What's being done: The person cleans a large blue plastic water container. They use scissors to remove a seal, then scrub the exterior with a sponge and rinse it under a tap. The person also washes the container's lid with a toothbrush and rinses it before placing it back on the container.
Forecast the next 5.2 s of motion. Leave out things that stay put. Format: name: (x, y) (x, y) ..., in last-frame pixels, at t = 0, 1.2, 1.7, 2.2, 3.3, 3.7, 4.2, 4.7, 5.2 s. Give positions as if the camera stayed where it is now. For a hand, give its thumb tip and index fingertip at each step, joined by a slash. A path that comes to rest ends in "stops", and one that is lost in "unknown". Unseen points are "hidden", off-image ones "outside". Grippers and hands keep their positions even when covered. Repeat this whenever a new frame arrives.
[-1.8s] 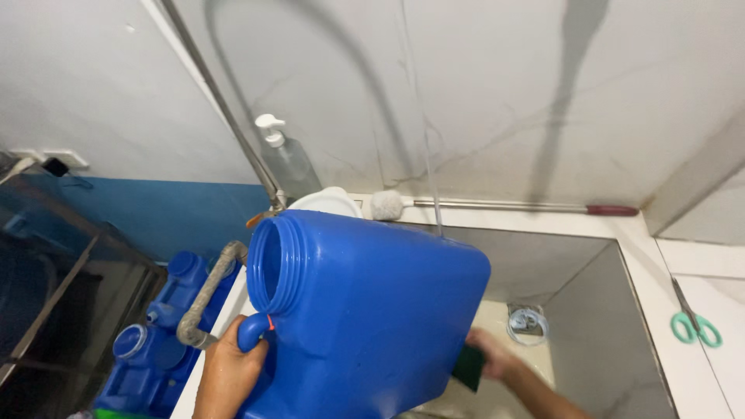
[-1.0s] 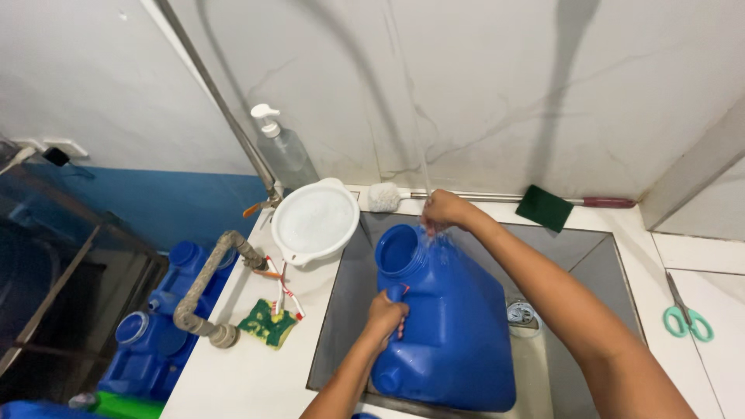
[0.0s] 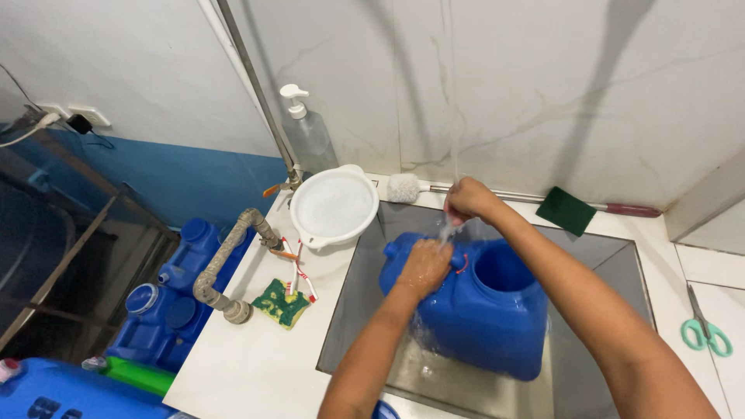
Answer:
large blue plastic water container: (475, 305) (395, 241) (373, 273) (356, 253) (500, 316) (471, 328) (427, 343) (402, 316) (321, 312)
left hand: (453, 268)/(448, 249) (326, 316)/(346, 313) (251, 342)/(273, 328) (183, 327)/(211, 304) (422, 238)/(401, 209) (454, 314)/(452, 301) (372, 343)/(364, 345) (324, 288)/(301, 302) (180, 374)/(167, 358)
right hand: (453, 203)/(448, 210) (406, 92)/(422, 69) (396, 142)/(422, 134) (476, 166)/(477, 144) (603, 263)/(639, 248) (502, 317)/(526, 277) (527, 311)/(523, 288) (529, 273)/(532, 258) (444, 190)/(443, 198)

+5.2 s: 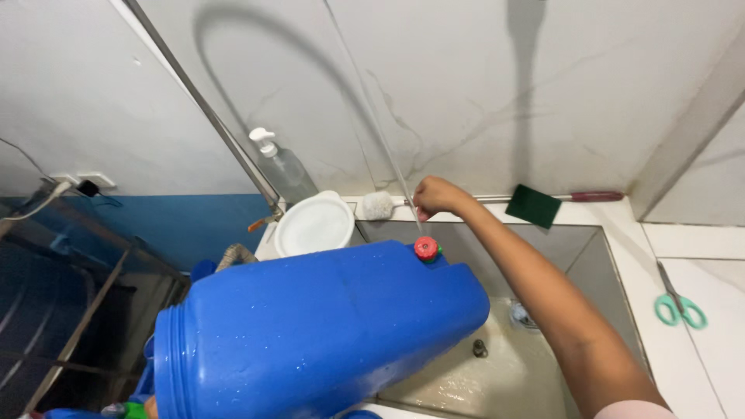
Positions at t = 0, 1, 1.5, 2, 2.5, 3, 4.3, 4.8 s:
large blue plastic water container: (320, 326) (450, 304) (468, 300) (515, 288) (531, 253) (555, 268) (565, 267) (561, 270)
orange valve lever: (272, 277) (272, 277) (272, 277) (273, 267) (268, 269) (270, 271) (263, 258) (265, 260)
left hand: (195, 390)/(184, 377) (430, 267)/(427, 260) (465, 274)/(455, 272) (294, 259)/(297, 260) (283, 256)/(287, 255) (291, 262)/(288, 257) (274, 262)/(255, 251) (279, 264)/(258, 251)
right hand: (417, 202)/(418, 209) (417, 205)/(413, 209) (472, 284)/(473, 239) (565, 277)/(605, 261) (519, 288)/(511, 267) (487, 285)/(478, 263) (477, 284)/(470, 268) (476, 286)/(469, 271)

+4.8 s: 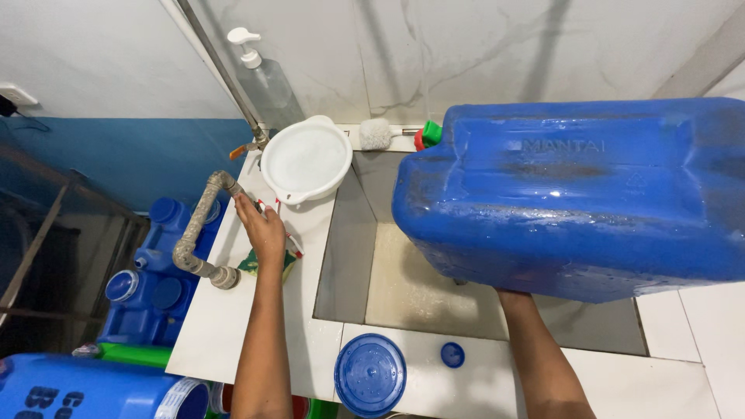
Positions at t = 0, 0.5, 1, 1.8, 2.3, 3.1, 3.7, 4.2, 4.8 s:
large blue plastic water container: (576, 198) (580, 201) (596, 183) (590, 176) (524, 270) (530, 292) stops
small blue screw cap: (453, 355) (453, 355) (453, 355) (453, 355) (436, 335) (429, 191) (477, 201) (449, 192) (391, 200)
scissors with mint green handles: (662, 226) (662, 226) (662, 226) (662, 226) (662, 226) (662, 226) (649, 208) hidden hidden
orange valve lever: (251, 204) (254, 205) (264, 218) stops
left hand: (268, 208)/(240, 194) (267, 209)/(240, 193) (287, 190)/(286, 173) (440, 354)/(449, 337) (439, 349)/(450, 328) (422, 171)/(429, 174) (475, 188)/(487, 194) (436, 171)/(455, 181) (364, 181)/(390, 187)
right hand: (496, 218)/(486, 203) (496, 220)/(486, 205) (499, 223)/(491, 211) (603, 223)/(603, 210) (556, 242)/(563, 230) (418, 165)/(423, 167) (623, 216)/(651, 219) (475, 208)/(472, 197) (413, 219)/(418, 221)

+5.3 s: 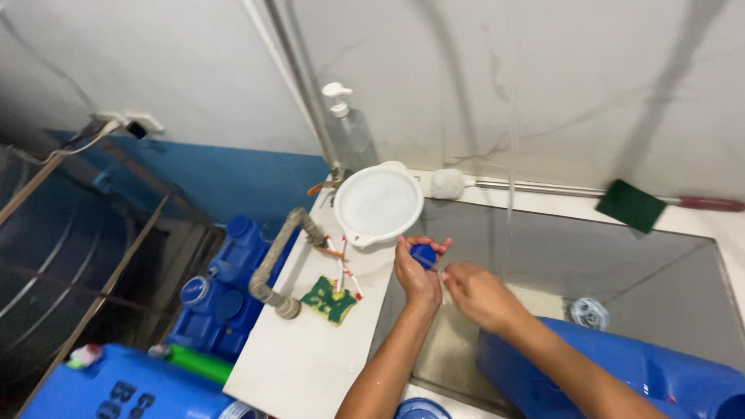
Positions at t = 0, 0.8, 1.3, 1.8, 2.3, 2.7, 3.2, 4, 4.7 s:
large blue plastic water container: (605, 372) (605, 372) (605, 372) (641, 403) (647, 413) outside (625, 408) (574, 365) (574, 365)
small blue screw cap: (424, 255) (489, 217) (504, 254) (526, 308) (560, 391) (558, 382) stops
large round blue lid: (421, 411) (421, 411) (421, 411) (421, 411) (421, 411) (421, 411) (437, 413) (515, 232) (442, 279)
left hand: (399, 240)/(421, 245) (494, 218)/(496, 207) (461, 282)/(467, 274) (567, 379)/(535, 358) (569, 393)/(544, 358) (568, 393)/(543, 368) (434, 392)/(434, 387) (495, 219)/(498, 214) (419, 274)/(430, 259)
right hand: (451, 274)/(453, 275) (501, 205)/(496, 214) (523, 242)/(531, 245) (568, 327)/(561, 312) (568, 333)/(563, 321) (573, 340)/(570, 327) (577, 327)/(575, 320) (510, 191)/(503, 201) (439, 238)/(438, 250)

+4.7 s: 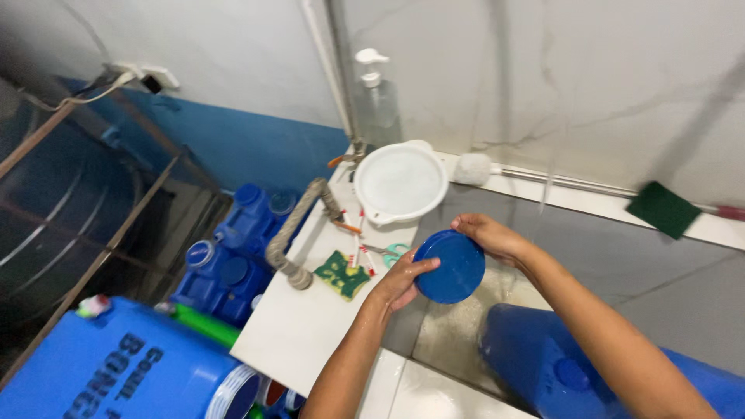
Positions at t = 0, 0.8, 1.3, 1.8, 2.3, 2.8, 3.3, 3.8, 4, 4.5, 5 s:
large round blue lid: (448, 267) (379, 306) (434, 288) (419, 274) (418, 273) (440, 273) (425, 220) (441, 205) (440, 204) (470, 231) (467, 229)
white and red toothbrush: (357, 241) (363, 229) (451, 261) (450, 206) (450, 227) (496, 256) (482, 253) (484, 237) (469, 254) (467, 242) (471, 219)
left hand: (434, 259)/(444, 246) (351, 318)/(364, 291) (407, 288)/(430, 269) (395, 275)/(415, 257) (395, 270)/(414, 251) (417, 268)/(444, 248) (406, 227)/(421, 208) (423, 227)/(431, 199) (417, 202)/(429, 189) (420, 220)/(470, 210) (450, 239)/(468, 223)
right hand: (455, 225)/(453, 237) (366, 241)/(353, 228) (477, 274)/(456, 259) (467, 222)/(471, 213) (487, 238)/(470, 235) (538, 277)/(504, 249) (508, 287)/(502, 255) (479, 280)/(487, 252) (480, 300)/(478, 267) (497, 299)/(486, 262) (497, 283)/(489, 245)

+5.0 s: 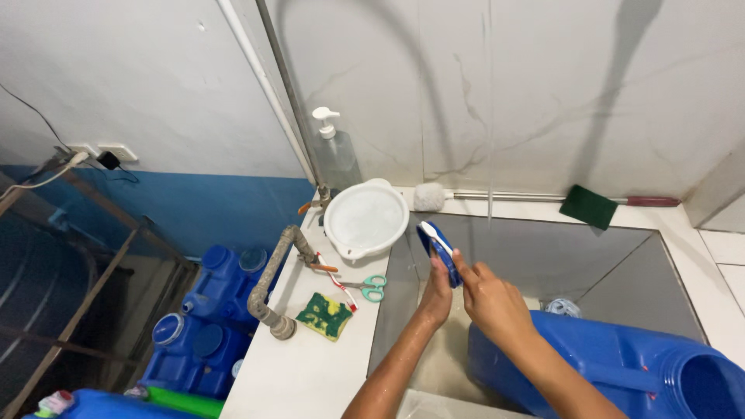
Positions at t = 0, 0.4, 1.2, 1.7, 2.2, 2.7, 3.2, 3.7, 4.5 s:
large round blue lid: (440, 253) (418, 249) (392, 251) (422, 270) (426, 265) (408, 285) (413, 270) (383, 273) (438, 255)
white and red toothbrush: (440, 241) (451, 282) (442, 272) (435, 253) (425, 244) (436, 259) (425, 307) (403, 314) (346, 291)
left hand: (425, 262)/(439, 247) (366, 239)/(427, 236) (384, 266)/(388, 252) (423, 296)/(420, 278) (399, 271)/(398, 256) (386, 263)/(413, 262) (412, 261)/(411, 236) (371, 270)/(381, 240) (414, 250)/(424, 244)
right hand: (472, 293)/(458, 260) (485, 320)/(466, 285) (462, 304)/(454, 278) (469, 291)/(445, 262) (426, 292)/(434, 262) (483, 277)/(452, 252) (443, 335)/(438, 312) (428, 324)/(422, 331) (482, 219)/(480, 224)

